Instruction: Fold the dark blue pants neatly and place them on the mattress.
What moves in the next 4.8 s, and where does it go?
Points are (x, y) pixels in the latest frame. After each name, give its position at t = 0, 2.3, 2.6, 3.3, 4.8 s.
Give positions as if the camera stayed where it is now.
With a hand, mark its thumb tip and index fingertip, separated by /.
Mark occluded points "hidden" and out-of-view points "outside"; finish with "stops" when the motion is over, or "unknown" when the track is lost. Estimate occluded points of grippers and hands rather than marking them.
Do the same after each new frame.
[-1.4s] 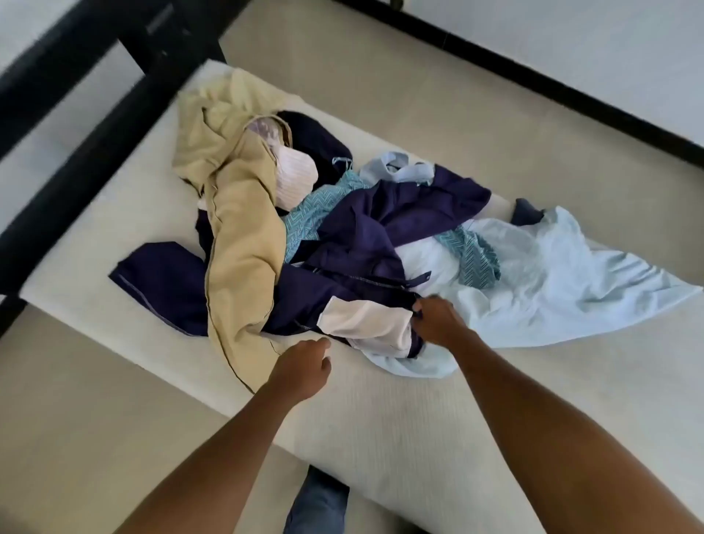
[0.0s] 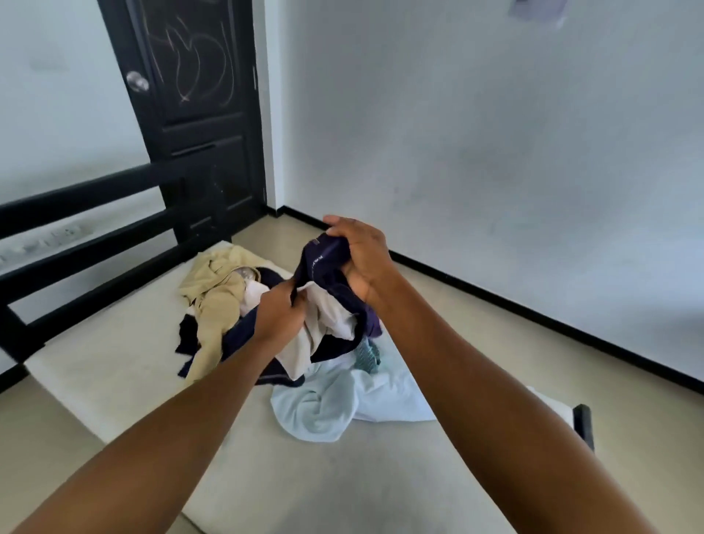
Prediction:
dark blue pants: (327, 308) (298, 382) (282, 315) (298, 348) (290, 376)
left hand: (299, 293)/(302, 300) (349, 229)/(364, 252) (262, 173)/(277, 189) (287, 224)/(283, 235) (298, 267)/(292, 279)

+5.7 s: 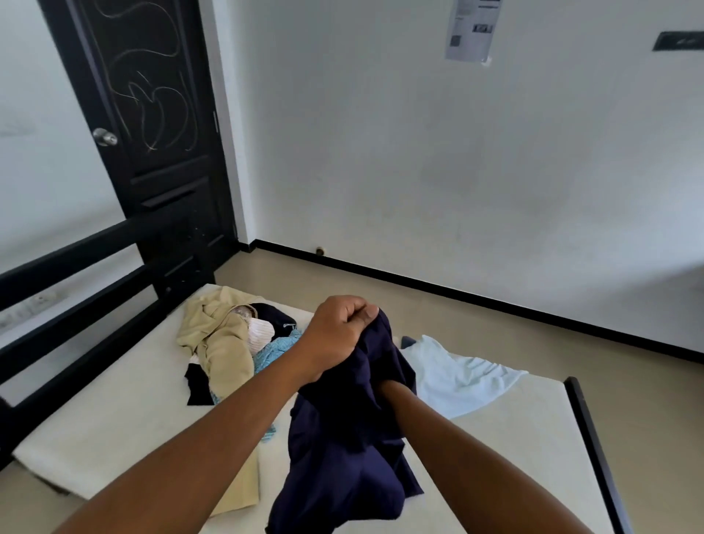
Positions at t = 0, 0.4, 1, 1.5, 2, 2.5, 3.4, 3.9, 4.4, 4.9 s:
dark blue pants: (347, 435) (318, 411) (344, 381) (347, 405) (338, 406) (305, 418) (321, 433) (327, 371) (322, 386) (308, 409)
left hand: (371, 306)/(353, 328) (337, 273)/(327, 303) (303, 292)/(307, 312) (340, 302)/(330, 315) (301, 321)/(304, 320) (311, 326)/(312, 331) (347, 318)/(318, 342) (311, 296)/(300, 338) (289, 302)/(291, 337) (320, 313)/(309, 328)
right hand: (363, 372)/(364, 366) (355, 339)/(365, 334) (390, 244)/(398, 257) (362, 284)/(351, 289) (390, 315)/(382, 322) (370, 352)/(364, 343) (340, 376)/(339, 371) (389, 251)/(382, 246) (362, 282)/(363, 282) (333, 255)/(352, 253)

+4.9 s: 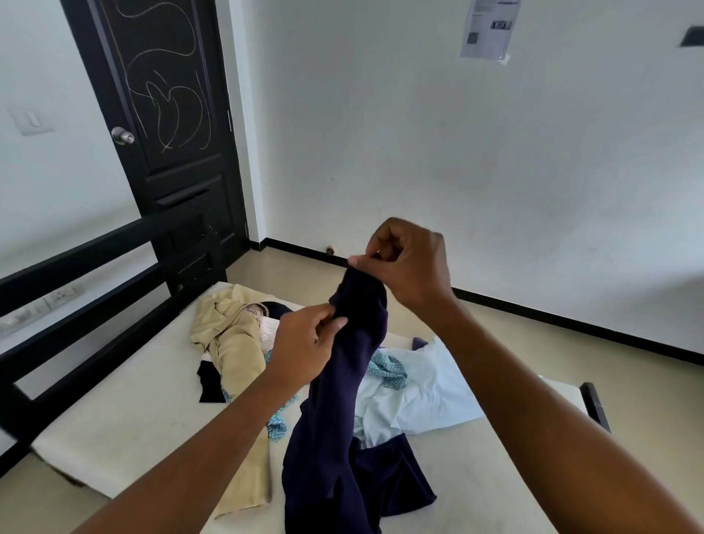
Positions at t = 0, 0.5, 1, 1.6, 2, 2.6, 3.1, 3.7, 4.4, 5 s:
dark blue pants: (330, 413) (316, 415) (302, 407) (316, 390) (324, 407) (367, 366) (355, 415) (375, 364) (373, 380) (368, 378)
left hand: (341, 315)/(330, 330) (308, 293)/(306, 318) (278, 292)/(284, 314) (295, 301)/(294, 321) (338, 283)/(326, 304) (352, 369)/(349, 340) (385, 274)/(389, 279) (316, 332)/(317, 340) (380, 248)/(378, 262) (331, 257)/(339, 267)
right hand: (357, 257)/(377, 255) (349, 331)/(339, 324) (364, 333)/(337, 321) (385, 297)/(385, 287) (344, 392)/(353, 357) (403, 216)/(394, 219) (373, 370)/(378, 369) (432, 266)/(432, 267) (407, 297)/(413, 326) (409, 370)/(410, 365)

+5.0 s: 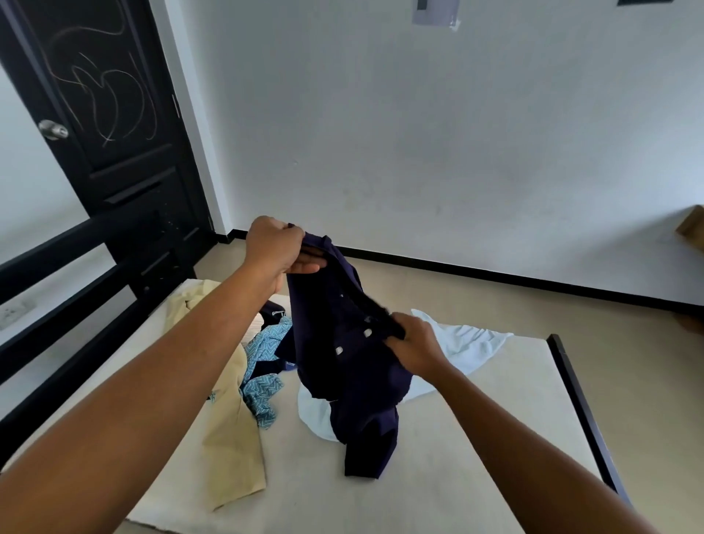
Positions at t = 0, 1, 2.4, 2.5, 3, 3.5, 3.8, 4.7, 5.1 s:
dark blue pants: (347, 352) (407, 321) (384, 280) (381, 283) (375, 328) (381, 341) (384, 332) (399, 290) (423, 291)
left hand: (296, 236)/(305, 246) (348, 192)/(346, 195) (294, 147)/(281, 150) (297, 151)/(285, 154) (380, 190)/(381, 193) (403, 168)/(403, 198) (365, 209)/(345, 193) (326, 278)/(338, 309) (356, 266)/(368, 297)
right hand: (385, 340)/(386, 335) (468, 326)/(476, 311) (497, 136)/(502, 142) (485, 135)/(495, 142) (394, 196)/(398, 214) (382, 208)/(386, 202) (420, 188)/(411, 195) (471, 92)/(452, 106) (515, 98)/(494, 111)

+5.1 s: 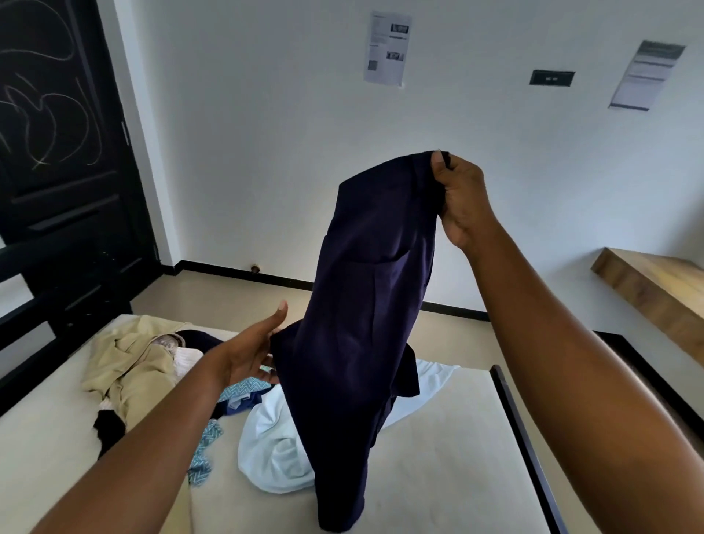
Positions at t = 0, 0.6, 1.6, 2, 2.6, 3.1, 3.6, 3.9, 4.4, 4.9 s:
dark blue pants: (357, 330) (354, 326) (344, 311) (397, 339) (388, 317) (373, 305) (391, 312) (343, 319) (338, 302) (354, 301)
left hand: (292, 306)/(307, 336) (401, 362)/(383, 357) (271, 300)/(295, 331) (327, 327)/(334, 379) (305, 315)/(306, 323) (281, 326)/(307, 358) (320, 311)/(331, 304) (288, 277)/(287, 273) (259, 295)/(261, 282) (275, 263)/(292, 260)
right hand: (432, 159)/(416, 169) (398, 159)/(411, 177) (414, 135)/(394, 144) (453, 142)/(439, 151) (468, 155)/(450, 161) (465, 140)/(448, 145) (479, 151)/(462, 159) (491, 173)/(477, 183) (466, 164)/(450, 173) (492, 138)/(460, 145)

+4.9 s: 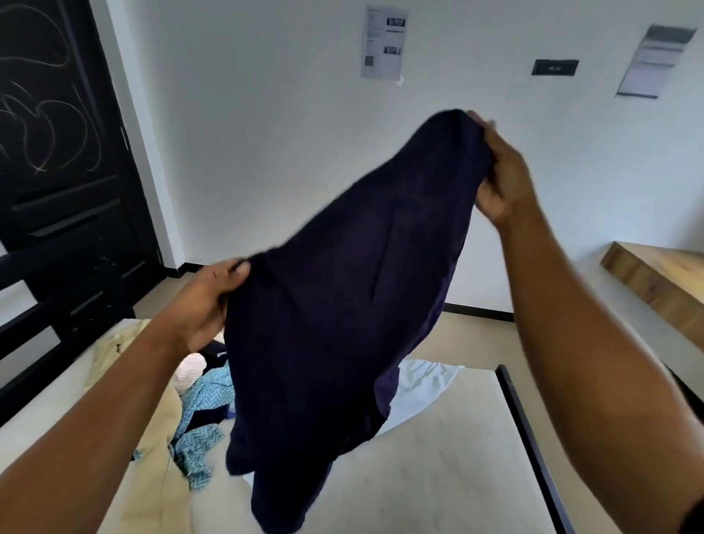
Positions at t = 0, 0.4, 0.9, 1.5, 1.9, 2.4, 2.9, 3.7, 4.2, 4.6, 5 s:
dark blue pants: (341, 308) (284, 415) (302, 388) (336, 414) (415, 417) (526, 335) (521, 381) (477, 532) (475, 476) (463, 475) (459, 482)
left hand: (256, 271)/(275, 267) (218, 325)/(228, 331) (225, 314)/(222, 312) (277, 342)/(284, 319) (357, 328)/(354, 321) (462, 282)/(463, 281) (447, 393)/(455, 388) outside (426, 432)/(429, 428) (423, 451)/(420, 447) (437, 508)/(422, 513)
right hand: (482, 132)/(450, 140) (364, 329)/(344, 350) (373, 320)/(383, 328) (419, 364)/(419, 349) (502, 355)/(509, 350) (579, 295)/(584, 292) (580, 435)/(575, 424) outside (525, 484)/(525, 482) (514, 482)/(513, 482) (485, 505)/(498, 527)

